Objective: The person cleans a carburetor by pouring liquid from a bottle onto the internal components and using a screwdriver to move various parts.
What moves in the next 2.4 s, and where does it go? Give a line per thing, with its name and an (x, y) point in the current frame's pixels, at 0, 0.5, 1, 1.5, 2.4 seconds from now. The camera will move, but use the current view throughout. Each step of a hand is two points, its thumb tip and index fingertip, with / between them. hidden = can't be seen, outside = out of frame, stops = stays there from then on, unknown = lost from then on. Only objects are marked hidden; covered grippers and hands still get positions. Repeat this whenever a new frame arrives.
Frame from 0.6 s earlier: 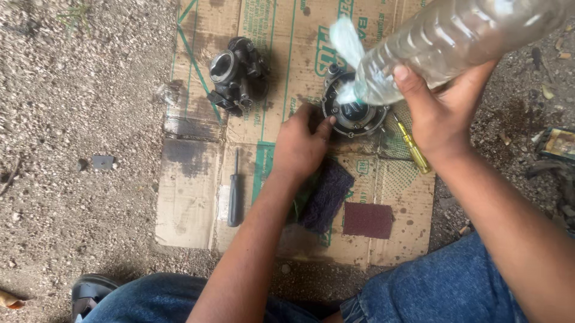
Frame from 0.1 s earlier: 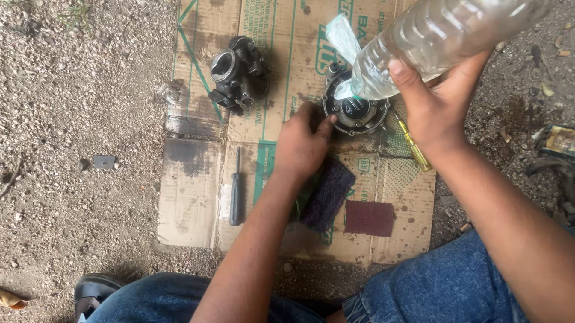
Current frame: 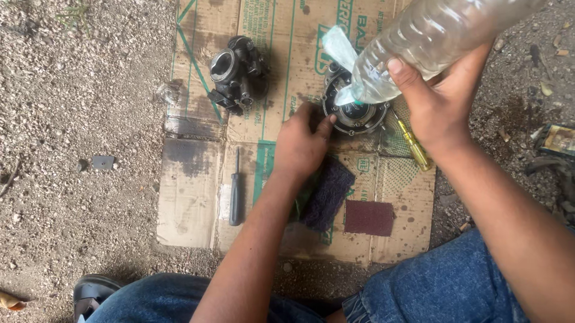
clear plastic bottle with green cap: (436, 39) (446, 37) (442, 44) (444, 43) (564, 47)
right hand: (399, 67)/(468, 16) (418, 72)/(499, 14) (417, 72)/(493, 12) (430, 69)/(507, 7) (564, 39)/(508, 59)

